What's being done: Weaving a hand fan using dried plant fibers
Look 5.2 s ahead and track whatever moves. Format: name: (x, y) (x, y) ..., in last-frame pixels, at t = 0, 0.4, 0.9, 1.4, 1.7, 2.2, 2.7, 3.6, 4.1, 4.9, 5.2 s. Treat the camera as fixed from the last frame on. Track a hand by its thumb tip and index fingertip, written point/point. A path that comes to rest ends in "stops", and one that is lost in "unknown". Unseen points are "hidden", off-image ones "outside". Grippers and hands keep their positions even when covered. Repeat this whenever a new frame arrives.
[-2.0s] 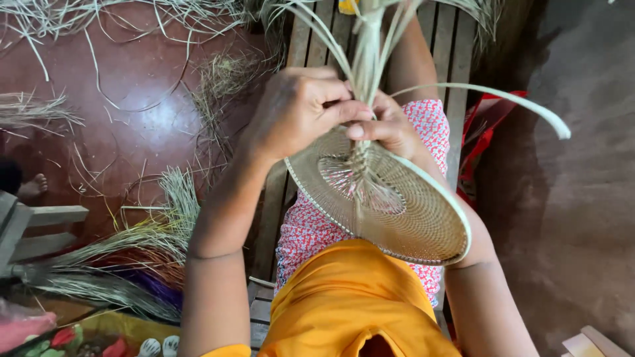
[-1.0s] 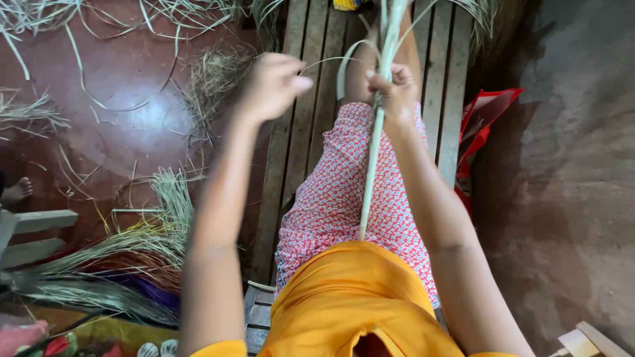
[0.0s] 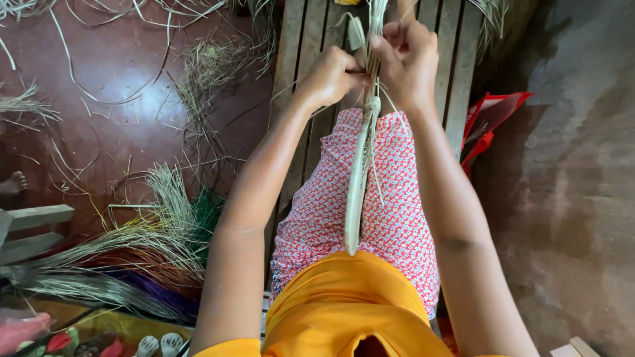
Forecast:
round woven straw fan with fiber handle: (364, 144) (360, 145) (362, 144) (356, 147) (356, 146) (353, 149) (330, 170) (364, 179) (375, 192) (387, 197) (381, 177)
left hand: (370, 83)/(362, 88) (365, 79)/(340, 86) (371, 85)/(363, 85) (371, 76)/(342, 89) (364, 74)/(346, 84) (357, 75)/(345, 84) (316, 86)/(302, 87) (375, 97)/(358, 111) (397, 123)/(377, 117) (390, 118)/(388, 110) (393, 94)/(385, 100)
right hand: (378, 41)/(387, 39) (375, 85)/(377, 86) (380, 39)/(383, 40) (382, 88)/(385, 92) (366, 88)/(372, 104) (408, 38)/(399, 38) (304, 133)/(346, 115) (409, 140)/(404, 156) (434, 106)/(427, 105) (368, 131)/(391, 95) (371, 111)/(394, 85)

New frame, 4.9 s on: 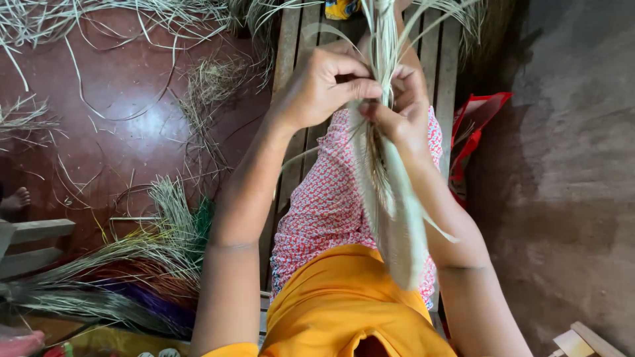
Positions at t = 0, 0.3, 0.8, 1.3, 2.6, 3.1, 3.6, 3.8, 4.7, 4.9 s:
round woven straw fan with fiber handle: (382, 169) (377, 157) (367, 146) (372, 150) (362, 148) (351, 151) (342, 149) (353, 156) (367, 160) (367, 160)
left hand: (381, 90)/(378, 84) (383, 76)/(377, 83) (383, 66)/(370, 80) (376, 70)/(368, 80) (375, 70)/(355, 78) (361, 65)/(346, 77) (336, 50)/(324, 58) (348, 63)/(349, 68) (377, 84)/(371, 88) (375, 82)/(370, 88)
right hand: (362, 109)/(381, 75) (364, 97)/(385, 72) (364, 84)/(383, 70) (380, 43)/(396, 38) (380, 77)/(383, 88) (418, 16)/(404, 22) (329, 90)/(365, 94) (341, 97)/(374, 103) (381, 99)/(389, 98) (379, 127)/(371, 120)

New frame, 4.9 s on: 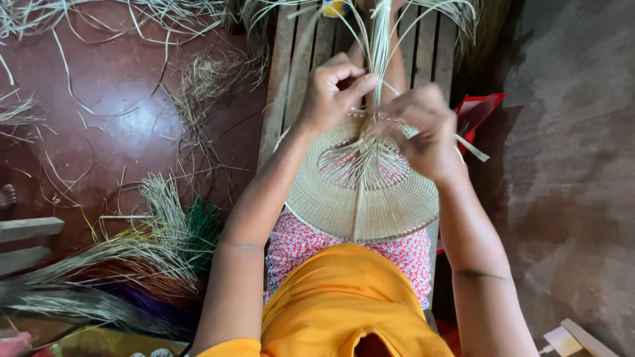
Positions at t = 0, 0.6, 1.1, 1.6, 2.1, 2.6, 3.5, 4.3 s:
round woven straw fan with fiber handle: (365, 159) (376, 166) (377, 172) (390, 184) (370, 177) (343, 154) (343, 161) (344, 156)
left hand: (375, 80)/(369, 86) (391, 85)/(370, 102) (391, 88)/(363, 106) (412, 103)/(385, 111) (372, 86)/(364, 80) (346, 75)/(340, 84) (350, 77)/(346, 79) (352, 75)/(349, 78)
right hand: (378, 126)/(370, 119) (412, 68)/(417, 69) (416, 141)/(414, 123) (502, 38)/(471, 38) (344, 108)/(364, 88) (340, 89)/(348, 76) stops

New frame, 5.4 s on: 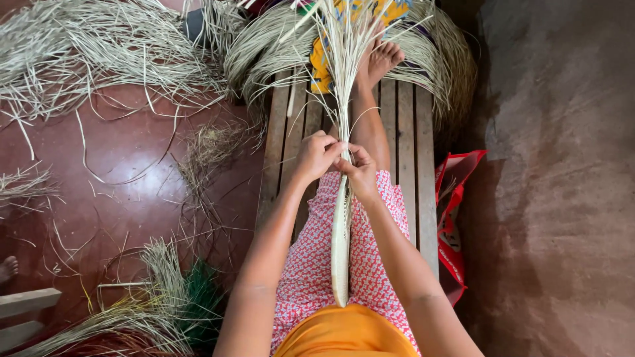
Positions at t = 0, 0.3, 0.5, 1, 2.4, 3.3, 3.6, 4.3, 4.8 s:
round woven straw fan with fiber handle: (342, 213) (342, 210) (342, 207) (341, 207) (341, 206) (321, 203) (320, 203) (344, 218) (355, 220)
left hand: (343, 144)/(338, 148) (342, 143)/(336, 148) (340, 143)/(335, 149) (339, 143)/(334, 149) (341, 143)/(334, 148) (303, 131)/(292, 139) (300, 134)/(294, 142) (350, 149)/(347, 152) (361, 152)/(359, 152)
right hand: (334, 158)/(342, 144) (352, 139)/(357, 129) (343, 126)/(349, 116) (336, 130)/(339, 118) (348, 152)/(347, 158) (302, 154)/(307, 146) (298, 159)/(316, 147) (349, 185)/(348, 179) (366, 159)/(369, 169)

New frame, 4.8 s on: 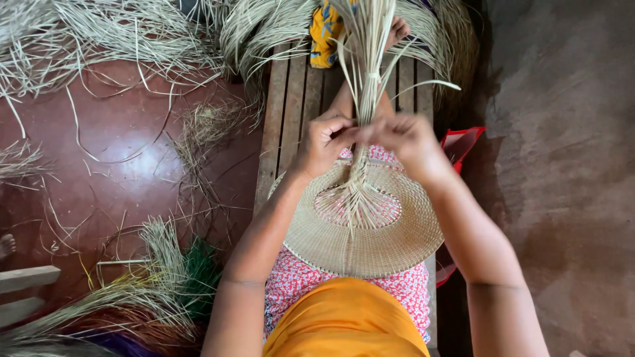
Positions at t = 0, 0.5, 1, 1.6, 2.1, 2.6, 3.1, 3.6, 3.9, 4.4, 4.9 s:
round woven straw fan with fiber handle: (357, 198) (361, 200) (361, 201) (362, 207) (369, 216) (352, 205) (339, 188) stops
left hand: (364, 128)/(362, 128) (372, 134)/(365, 136) (371, 124)/(357, 142) (375, 130)/(349, 144) (380, 132)/(362, 146) (346, 128)/(330, 136) (341, 115)/(333, 128) (340, 119)/(339, 123) (340, 120)/(336, 128) stops
right hand: (370, 135)/(372, 145) (383, 119)/(381, 127) (383, 121)/(385, 115) (382, 162)/(383, 155) (424, 118)/(411, 120) (329, 144)/(332, 134) (338, 127)/(357, 105) (341, 92)/(345, 92) (343, 82)/(357, 103) (345, 86)/(345, 95) (339, 84)/(349, 92)

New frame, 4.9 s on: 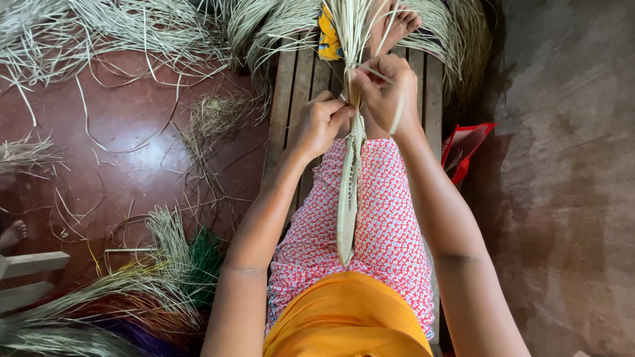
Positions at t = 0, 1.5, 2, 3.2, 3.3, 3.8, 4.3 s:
round woven straw fan with fiber handle: (350, 177) (347, 178) (345, 173) (340, 180) (335, 179) (335, 189) (358, 197)
left hand: (351, 109)/(347, 117) (347, 110)/(341, 115) (346, 109)/(331, 122) (329, 106)/(318, 114) (323, 103)/(315, 118) (331, 112)/(324, 119) (369, 130)/(365, 130)
right hand: (350, 71)/(360, 80) (349, 131)/(355, 129) (379, 60)/(370, 72) (335, 136)/(336, 107) (324, 142)/(324, 119) (322, 149)/(345, 137) (384, 92)/(390, 85)

